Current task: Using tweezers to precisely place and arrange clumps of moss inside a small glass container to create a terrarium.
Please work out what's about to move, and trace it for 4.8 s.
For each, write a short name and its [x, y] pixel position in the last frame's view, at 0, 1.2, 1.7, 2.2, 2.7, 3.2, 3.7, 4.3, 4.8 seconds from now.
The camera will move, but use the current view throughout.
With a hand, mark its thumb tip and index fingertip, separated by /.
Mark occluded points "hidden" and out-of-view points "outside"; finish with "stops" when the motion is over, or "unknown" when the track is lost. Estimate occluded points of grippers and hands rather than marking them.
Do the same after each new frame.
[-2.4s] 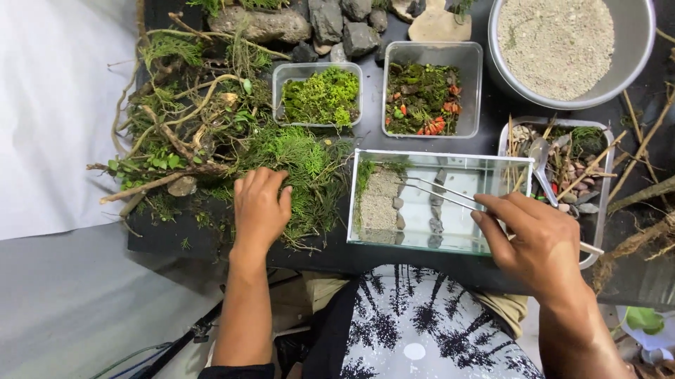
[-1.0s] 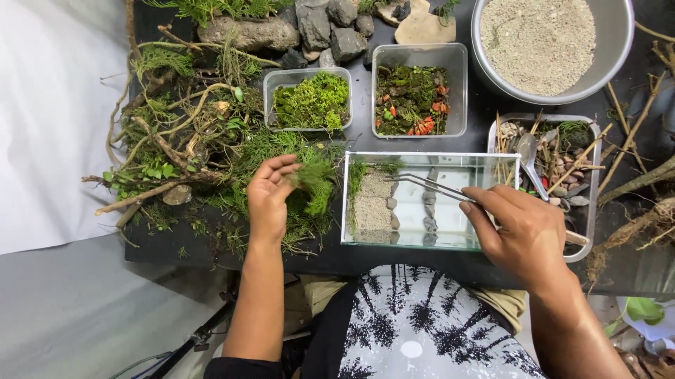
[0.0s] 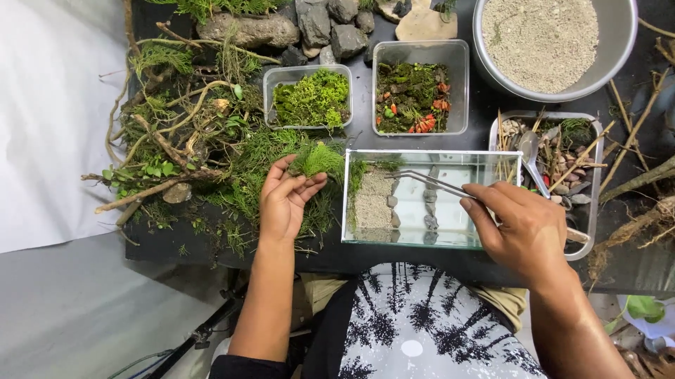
long metal tweezers: [456, 191] [454, 190] [455, 194] [448, 192] [457, 197] [469, 205] [441, 221] [439, 224] [441, 218]
clump of feathery green moss: [317, 162] [301, 167] [339, 187] [352, 186] [365, 178] [374, 172] [374, 187] [375, 200] [370, 188]
left hand: [301, 179]/[297, 157] [315, 187]/[317, 172] [342, 205]/[344, 185] [343, 204]/[349, 179] [324, 187]/[310, 157] [347, 202]/[347, 195] [362, 197]/[365, 187] [365, 193]/[364, 175] [363, 186]/[358, 170]
right hand: [465, 198]/[467, 188] [464, 198]/[466, 188] [462, 205]/[459, 187] [457, 201]/[456, 190] [470, 206]/[468, 198] [478, 214]/[480, 203] [451, 229]/[454, 215] [450, 233]/[448, 219] [448, 227]/[451, 216]

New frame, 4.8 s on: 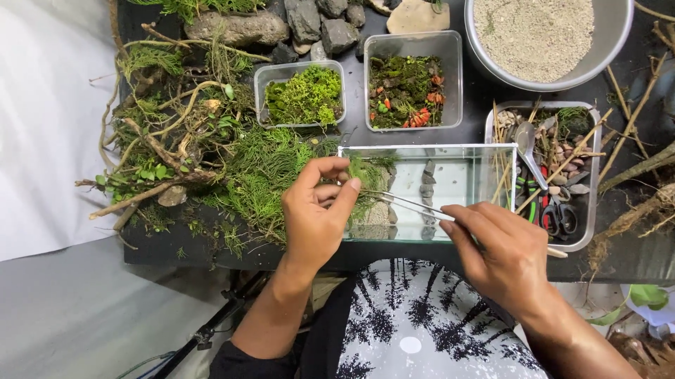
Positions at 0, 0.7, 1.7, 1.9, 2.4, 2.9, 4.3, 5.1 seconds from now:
long metal tweezers: [436, 213] [454, 202] [427, 208] [416, 214] [405, 213] [405, 201] [391, 206] [384, 206]
clump of feathery green moss: [363, 184] [376, 201] [378, 228] [376, 229] [371, 229] [371, 226] [370, 219] [370, 220]
left hand: [355, 182]/[350, 166] [370, 185]/[384, 174] [352, 222]/[365, 224] [352, 223]/[364, 223] [350, 223]/[353, 228] [347, 227]/[342, 229] [351, 231]/[341, 233] [353, 229]/[342, 230]
right hand: [442, 222]/[445, 210] [473, 212]/[465, 203] [442, 214]/[443, 211] [431, 217]/[432, 219] [419, 216]/[423, 217] [420, 203]/[425, 207] [410, 201]/[415, 214] [406, 201]/[408, 213]

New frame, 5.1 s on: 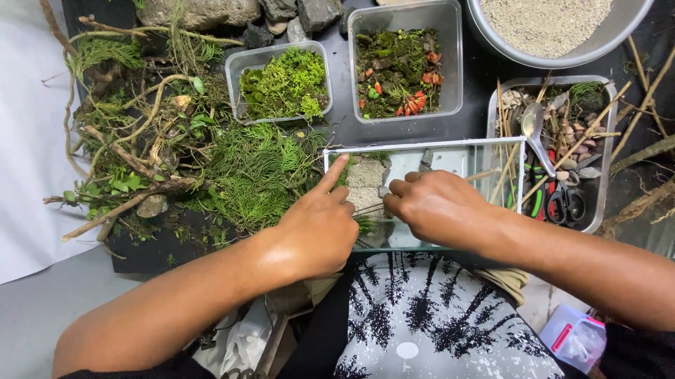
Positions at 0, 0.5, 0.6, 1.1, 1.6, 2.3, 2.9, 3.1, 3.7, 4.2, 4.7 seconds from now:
long metal tweezers: [379, 206] [375, 207] [377, 207] [379, 208] [377, 210] [380, 205] [377, 203] [374, 207] [374, 206] [397, 197] [392, 199]
right hand: [403, 201]/[405, 213] [392, 203]/[398, 210] [399, 199]/[399, 209] [410, 201]/[402, 210] [405, 203]/[398, 213] [400, 198]/[412, 208] [400, 187]/[405, 198] [396, 194]/[403, 203] [399, 194]/[405, 203] [429, 190]/[423, 200] [426, 193]/[419, 201]

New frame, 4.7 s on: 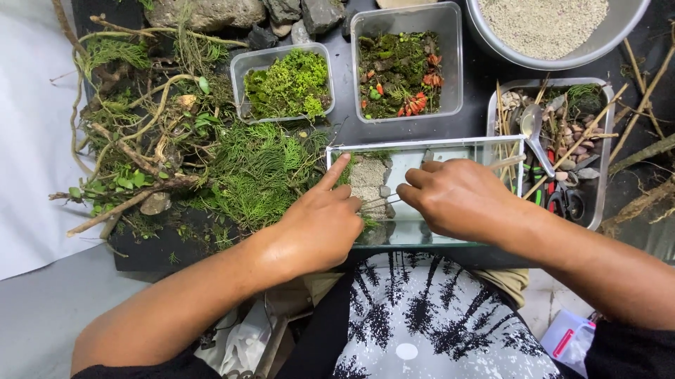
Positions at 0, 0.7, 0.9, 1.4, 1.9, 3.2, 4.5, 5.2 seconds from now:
long metal tweezers: [392, 198] [406, 192] [407, 196] [403, 198] [408, 196] [424, 203] [388, 208] [392, 209]
left hand: [346, 229]/[348, 231] [342, 223]/[350, 226] [342, 224]/[352, 226] [357, 208]/[373, 203] [354, 208]/[381, 196] [347, 215]/[363, 212] [349, 218]/[346, 223] [350, 220]/[344, 223]
right hand: [426, 192]/[419, 200] [438, 190]/[432, 199] [434, 190]/[432, 201] [418, 199]/[427, 205] [426, 198]/[427, 199] [441, 204]/[442, 207] [415, 203]/[407, 213] [410, 208]/[416, 213]

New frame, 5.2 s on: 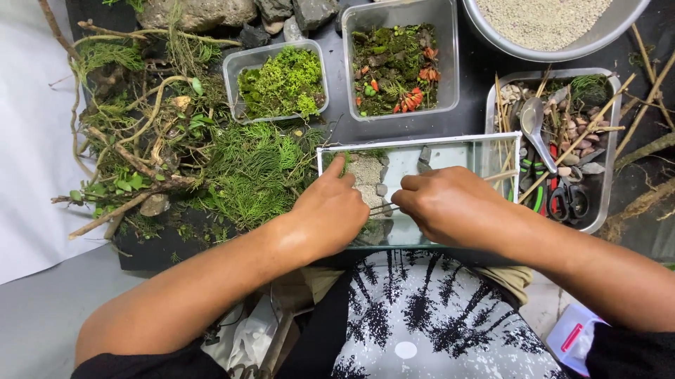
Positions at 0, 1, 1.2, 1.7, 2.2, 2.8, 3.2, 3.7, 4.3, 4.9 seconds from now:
right hand: [406, 206]/[413, 211] [422, 199]/[418, 205] [423, 195]/[428, 204] [402, 198]/[401, 209] [413, 194]/[413, 208] [405, 199]/[410, 211] [401, 208]/[401, 213] [410, 205]/[405, 216] [420, 201]/[409, 209] [415, 195]/[406, 202]

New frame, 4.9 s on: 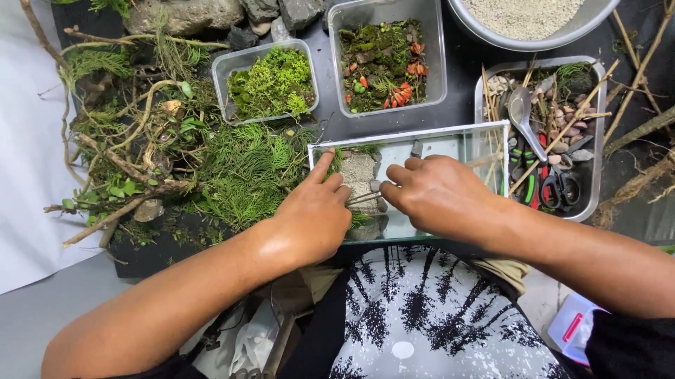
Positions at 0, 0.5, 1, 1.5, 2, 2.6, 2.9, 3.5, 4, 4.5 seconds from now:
long metal tweezers: [376, 195] [384, 192] [440, 174] [320, 138] [415, 182] [386, 190] [374, 197] [375, 198] [384, 184] [383, 186]
left hand: [337, 224]/[329, 221] [336, 225]/[329, 221] [334, 228]/[325, 235] [339, 229]/[333, 227] [334, 230]/[324, 237] [333, 224]/[326, 223] [334, 225]/[327, 223] [336, 224]/[330, 221] [333, 226]/[329, 226] [335, 226]/[336, 227]
right hand: [408, 188]/[400, 196] [420, 181]/[412, 195] [466, 174]/[447, 176] [348, 131]/[335, 134] [450, 176]/[424, 178] [422, 192]/[414, 196] [407, 190]/[397, 201] [409, 192]/[399, 202] [409, 184]/[410, 191] [405, 186]/[408, 195]

